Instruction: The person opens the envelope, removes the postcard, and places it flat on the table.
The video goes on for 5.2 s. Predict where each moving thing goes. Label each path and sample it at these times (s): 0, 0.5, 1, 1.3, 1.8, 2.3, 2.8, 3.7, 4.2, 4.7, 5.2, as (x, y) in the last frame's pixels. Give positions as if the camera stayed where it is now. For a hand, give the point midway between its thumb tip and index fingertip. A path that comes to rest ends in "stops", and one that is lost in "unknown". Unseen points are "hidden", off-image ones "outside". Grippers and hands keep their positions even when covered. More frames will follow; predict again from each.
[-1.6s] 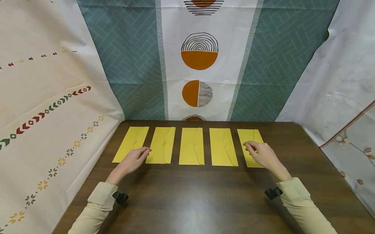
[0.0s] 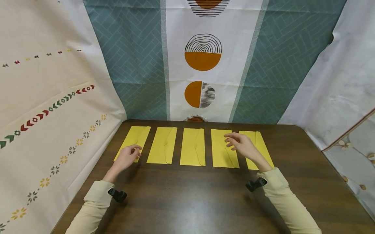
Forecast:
left hand: (138, 149) (134, 148) (131, 149) (128, 149) (125, 148) (125, 149) (128, 153) (125, 152) (123, 154) (120, 152) (126, 148)
right hand: (224, 138) (217, 137) (211, 136) (207, 134) (203, 135) (194, 138) (193, 139) (189, 137) (180, 140) (178, 144) (172, 146)

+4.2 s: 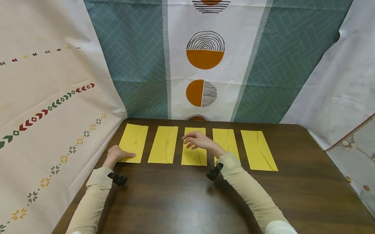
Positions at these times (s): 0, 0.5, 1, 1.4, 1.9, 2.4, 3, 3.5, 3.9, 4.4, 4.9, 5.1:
yellow envelope: (132, 142) (131, 142) (135, 140) (146, 141) (162, 140) (170, 138) (181, 140) (183, 147) (184, 147) (185, 146) (187, 144) (188, 144)
left hand: (123, 153) (121, 152) (126, 148) (137, 148) (153, 148) (161, 143) (173, 146) (175, 145) (174, 144) (173, 144) (176, 142) (177, 143)
right hand: (182, 140) (180, 143) (173, 146) (173, 147) (174, 145) (177, 142) (186, 137) (188, 142) (192, 140) (201, 138) (206, 139) (206, 143)

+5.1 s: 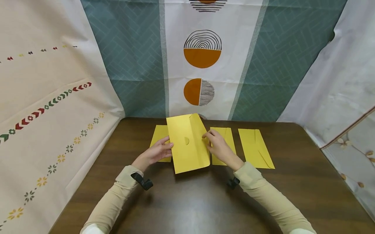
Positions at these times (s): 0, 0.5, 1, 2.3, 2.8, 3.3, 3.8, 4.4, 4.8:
yellow envelope: (185, 143) (187, 143) (188, 141) (182, 144) (181, 144) (179, 143) (175, 142) (170, 140) (165, 140)
teal postcard with white text: hidden hidden hidden (201, 138) (204, 136) (209, 134) (213, 135) (221, 134) (227, 133)
left hand: (174, 141) (176, 141) (177, 141) (171, 142) (169, 142) (167, 142) (163, 140) (156, 139) (151, 139)
right hand: (203, 142) (196, 144) (195, 142) (208, 139) (212, 138) (215, 135) (221, 137) (227, 137) (234, 135)

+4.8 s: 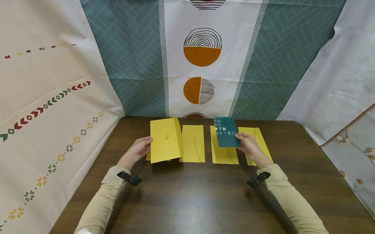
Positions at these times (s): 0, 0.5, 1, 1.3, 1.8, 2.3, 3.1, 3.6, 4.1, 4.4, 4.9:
yellow envelope: (165, 139) (155, 138) (145, 137) (143, 136) (137, 140) (134, 140) (132, 141) (130, 141) stops
teal postcard with white text: (227, 132) (233, 130) (239, 130) (242, 130) (247, 130) (251, 132) (263, 132) (270, 132) (275, 134) stops
left hand: (151, 138) (144, 140) (134, 139) (130, 139) (123, 141) (120, 142) (118, 143) (116, 141) stops
right hand: (234, 134) (241, 131) (247, 132) (250, 131) (257, 131) (263, 133) (275, 134) (281, 136) unknown

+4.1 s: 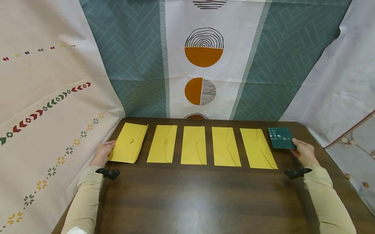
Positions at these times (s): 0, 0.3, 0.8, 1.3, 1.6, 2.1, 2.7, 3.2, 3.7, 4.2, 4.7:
left hand: (112, 143) (113, 144) (114, 144) (114, 144) (115, 144) (114, 145) (116, 137) (120, 131) (124, 129) (129, 129) (132, 130)

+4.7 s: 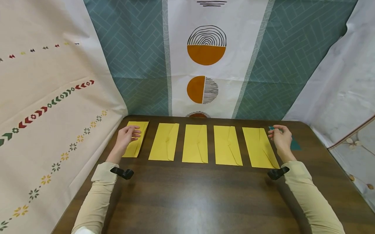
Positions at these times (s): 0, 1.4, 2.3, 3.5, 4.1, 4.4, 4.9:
yellow envelope: (164, 141) (164, 141) (164, 141) (166, 142) (167, 141) (166, 140) (169, 135)
left hand: (135, 127) (152, 136) (157, 142) (156, 146) (155, 148) (156, 144) (159, 140)
right hand: (274, 127) (248, 128) (228, 131) (198, 135) (190, 142) (188, 142) (185, 141)

